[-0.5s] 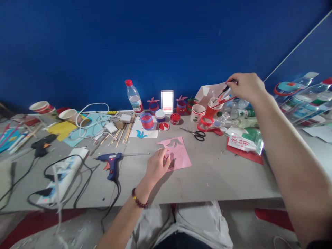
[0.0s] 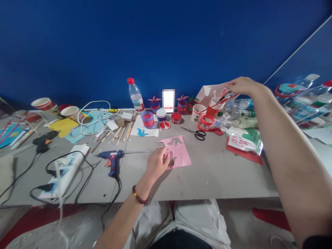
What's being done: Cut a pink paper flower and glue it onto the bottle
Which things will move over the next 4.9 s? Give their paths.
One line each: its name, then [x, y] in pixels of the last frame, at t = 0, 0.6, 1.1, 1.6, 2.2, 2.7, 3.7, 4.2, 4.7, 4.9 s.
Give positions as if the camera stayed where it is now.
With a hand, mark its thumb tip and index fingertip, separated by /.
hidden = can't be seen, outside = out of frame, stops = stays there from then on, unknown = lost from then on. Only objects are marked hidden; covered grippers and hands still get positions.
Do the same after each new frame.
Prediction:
pink paper sheet: [176, 152] [176, 152] [175, 152] [175, 151] [176, 148] [179, 138] [172, 133] [169, 130] [161, 127] [161, 127]
black-handled scissors: [196, 133] [196, 133] [195, 133] [203, 124] [196, 135] [202, 132] [189, 134] [192, 133] [189, 141] [186, 145]
left hand: [167, 154]/[168, 152] [167, 155]/[167, 149] [171, 157]/[165, 146] [167, 156]/[167, 149] [165, 149]/[164, 145] [158, 132]/[165, 133] [170, 135]/[170, 139] [166, 133]/[166, 134] [158, 129]/[158, 127] [158, 129]/[157, 127]
right hand: [224, 88]/[227, 89] [202, 123]/[199, 123] [200, 135]/[198, 135] [205, 130]/[204, 125] [187, 141]/[192, 137] [191, 138]/[193, 134] [179, 137]/[184, 136] [181, 137]/[188, 135] [186, 145]/[189, 147] [183, 151]/[188, 152]

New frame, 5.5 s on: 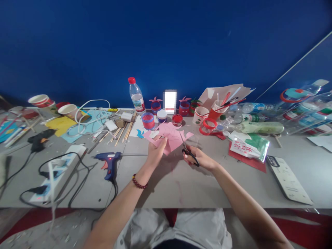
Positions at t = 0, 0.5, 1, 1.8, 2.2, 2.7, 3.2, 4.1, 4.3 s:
left hand: [168, 137]/[169, 138] [167, 137]/[167, 141] [166, 137]/[168, 137] [166, 137]/[168, 135] [166, 137]/[167, 134] [166, 137]/[167, 135] [165, 137]/[166, 135] [164, 136]/[165, 134] [165, 137]/[164, 132]

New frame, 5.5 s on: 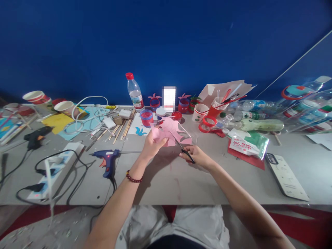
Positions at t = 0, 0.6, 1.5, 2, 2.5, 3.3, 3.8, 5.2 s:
left hand: [169, 137]/[162, 127] [168, 137]/[161, 126] [169, 137]/[162, 126] [170, 137]/[164, 127] [170, 139]/[163, 127] [170, 140]/[164, 126] [171, 141]/[166, 127] [168, 137]/[167, 135]

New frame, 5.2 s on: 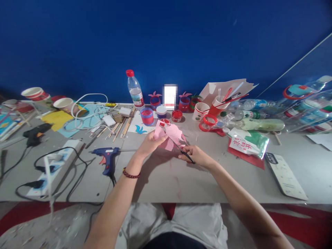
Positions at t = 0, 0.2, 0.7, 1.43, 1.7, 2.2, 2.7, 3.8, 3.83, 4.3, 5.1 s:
left hand: [168, 136]/[167, 133] [168, 137]/[166, 138] [170, 139]/[168, 139] [171, 139]/[170, 139] [171, 140]/[170, 139] [171, 139]/[171, 137] [172, 140]/[172, 140] [170, 136]/[167, 134] [171, 137]/[167, 134] [176, 139]/[172, 135] [176, 140]/[172, 136]
right hand: [177, 160]/[190, 156] [177, 160]/[191, 156] [177, 157]/[188, 156] [179, 157]/[187, 157] [179, 158]/[187, 157] [178, 156]/[187, 157] [179, 155]/[184, 157] stops

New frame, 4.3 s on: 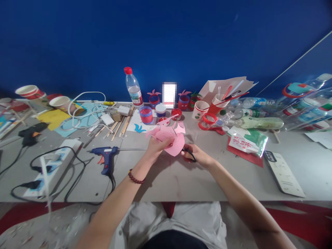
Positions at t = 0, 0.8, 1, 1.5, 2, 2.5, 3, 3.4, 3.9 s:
left hand: [175, 138]/[171, 134] [176, 139]/[172, 135] [176, 139]/[172, 135] [176, 139]/[172, 135] [176, 139]/[172, 135] [174, 138]/[170, 135] [172, 138]/[169, 139] [172, 137]/[169, 139] [168, 135]/[166, 134]

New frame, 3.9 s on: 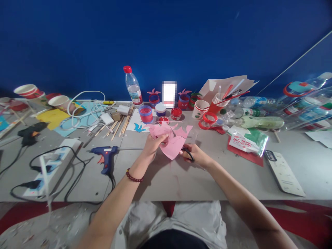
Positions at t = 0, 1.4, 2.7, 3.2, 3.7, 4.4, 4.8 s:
pink paper sheet: [170, 139] [166, 139] [165, 137] [165, 138] [165, 137] [169, 132] [167, 128]
black-handled scissors: [185, 149] [183, 148] [181, 146] [181, 147] [182, 147] [184, 142] [182, 144]
left hand: [168, 135]/[166, 134] [166, 132]/[164, 130] [166, 132]/[164, 129] [166, 132]/[164, 128] [165, 132]/[163, 127] [168, 135]/[170, 139] [168, 132]/[164, 139]
right hand: [177, 154]/[182, 154] [177, 153]/[183, 155] [178, 152]/[183, 155] [177, 152]/[185, 155] [177, 153]/[185, 155] [179, 146]/[184, 150] [177, 149]/[184, 151]

